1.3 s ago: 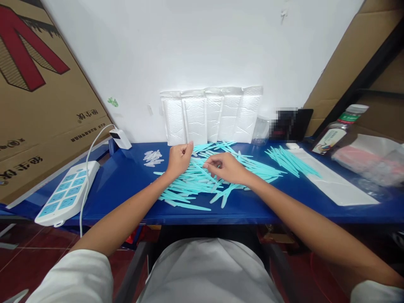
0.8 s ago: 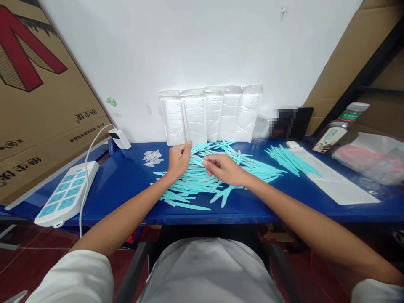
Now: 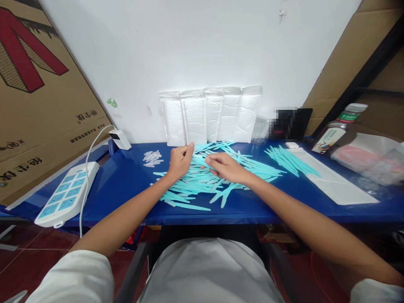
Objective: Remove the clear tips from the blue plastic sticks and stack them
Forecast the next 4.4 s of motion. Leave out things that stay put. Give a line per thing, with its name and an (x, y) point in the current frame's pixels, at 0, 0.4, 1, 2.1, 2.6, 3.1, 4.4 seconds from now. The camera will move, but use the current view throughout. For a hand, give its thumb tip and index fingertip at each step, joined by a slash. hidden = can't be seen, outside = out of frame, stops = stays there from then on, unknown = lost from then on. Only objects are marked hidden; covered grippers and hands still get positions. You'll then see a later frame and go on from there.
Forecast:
blue plastic stick: (202, 159) (205, 161) (220, 156) hidden hidden hidden hidden
left hand: (194, 143)/(183, 159) (199, 147)/(186, 160) (172, 128)/(167, 147) (181, 136)/(168, 149) (160, 149)/(153, 156) (158, 152)/(147, 154) (196, 174)/(191, 172)
right hand: (204, 159)/(215, 171) (202, 164)/(205, 175) (215, 154)/(222, 165) (247, 143)/(245, 144) (231, 149)/(231, 152) (235, 147)/(236, 149) (234, 147)/(235, 150)

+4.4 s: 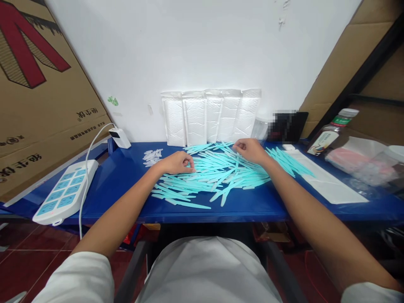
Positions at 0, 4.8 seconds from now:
right hand: (234, 147)/(234, 150) (246, 169)/(254, 167)

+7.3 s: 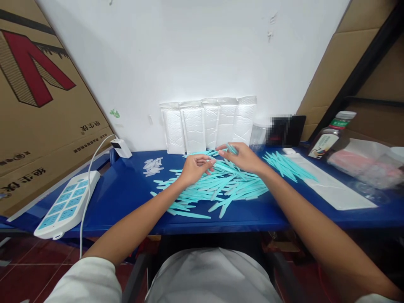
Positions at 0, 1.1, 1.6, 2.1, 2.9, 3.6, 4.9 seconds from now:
blue plastic stick: (230, 149) (233, 161) (254, 150) (269, 142) hidden hidden hidden
clear plastic tip: (212, 155) (203, 160) (173, 156) hidden hidden hidden hidden
blue plastic stick: hidden hidden hidden hidden (213, 167) (212, 163) (222, 163)
left hand: (219, 162)/(214, 163) (207, 155)/(202, 161) (176, 154)/(171, 158) (157, 160)/(149, 164) (210, 167)/(209, 168) (207, 166)/(204, 163) (201, 163)/(200, 167)
right hand: (218, 154)/(217, 155) (224, 173)/(234, 175) unknown

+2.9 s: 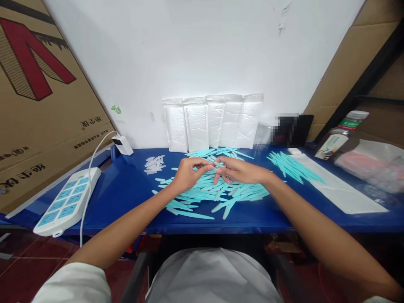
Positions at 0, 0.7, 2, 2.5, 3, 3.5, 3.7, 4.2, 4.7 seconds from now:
blue plastic stick: (218, 166) (217, 161) (227, 162) (222, 167) (222, 165) (220, 169) (219, 167) (261, 144) hidden
clear plastic tip: (210, 166) (207, 162) (204, 163) (209, 168) (205, 166) (206, 167) (206, 167) (170, 153) hidden
left hand: (215, 166)/(213, 167) (212, 165)/(208, 161) (205, 162)/(204, 165) (213, 167)/(209, 173) (209, 165)/(204, 170) (212, 169)/(204, 175) (212, 168)/(205, 174) (171, 151)/(167, 156) (159, 157)/(155, 159)
right hand: (216, 170)/(216, 173) (216, 164)/(211, 165) (227, 167)/(232, 172) (217, 174)/(222, 178) (220, 172)/(224, 176) (217, 176)/(223, 181) (217, 175)/(221, 179) (260, 148)/(267, 153) (278, 148)/(282, 150)

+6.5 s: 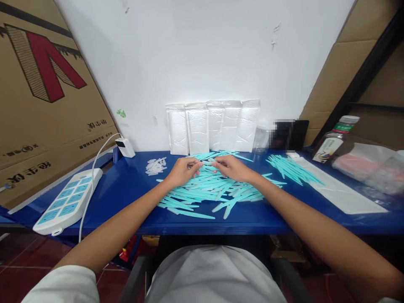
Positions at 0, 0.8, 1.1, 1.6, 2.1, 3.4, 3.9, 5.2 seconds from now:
blue plastic stick: (211, 163) (213, 164) (213, 155) (225, 163) (227, 161) (265, 148) hidden hidden
left hand: (204, 164)/(201, 172) (208, 167)/(205, 173) (204, 161)/(199, 169) (203, 161)/(197, 168) (197, 157)/(187, 168) (162, 155)/(156, 160) (165, 154)/(159, 157) (172, 156)/(168, 160)
right hand: (210, 162)/(217, 172) (208, 165)/(212, 172) (214, 157)/(214, 162) (212, 169)/(218, 177) (214, 167)/(223, 176) (261, 147)/(267, 152) (235, 158)/(239, 159) (236, 167)/(242, 167)

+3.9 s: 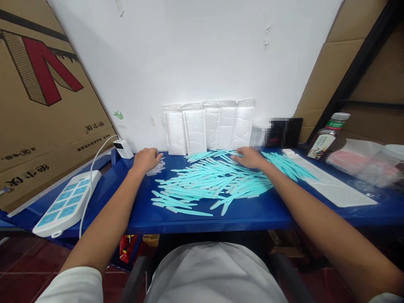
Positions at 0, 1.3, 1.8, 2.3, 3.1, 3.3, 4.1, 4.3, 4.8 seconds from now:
blue plastic stick: hidden hidden (231, 154) (208, 163) (216, 153) (220, 150) stops
blue plastic stick: hidden hidden (189, 156) (194, 153) (205, 167) (205, 163) (203, 155) stops
left hand: (163, 155)/(157, 157) (170, 156)/(166, 160) (186, 160)/(180, 165) (204, 162)/(201, 173) (208, 164)/(210, 170) (206, 162)/(206, 166) (193, 151)/(193, 162) (194, 152)/(195, 161) (193, 154)/(187, 167)
right hand: (232, 157)/(236, 158) (233, 165)/(239, 165) (232, 156)/(242, 161) (201, 164)/(205, 172) (206, 155)/(211, 163) (211, 150)/(212, 157) (213, 150)/(215, 149) (211, 153)/(212, 152) (213, 150)/(215, 155)

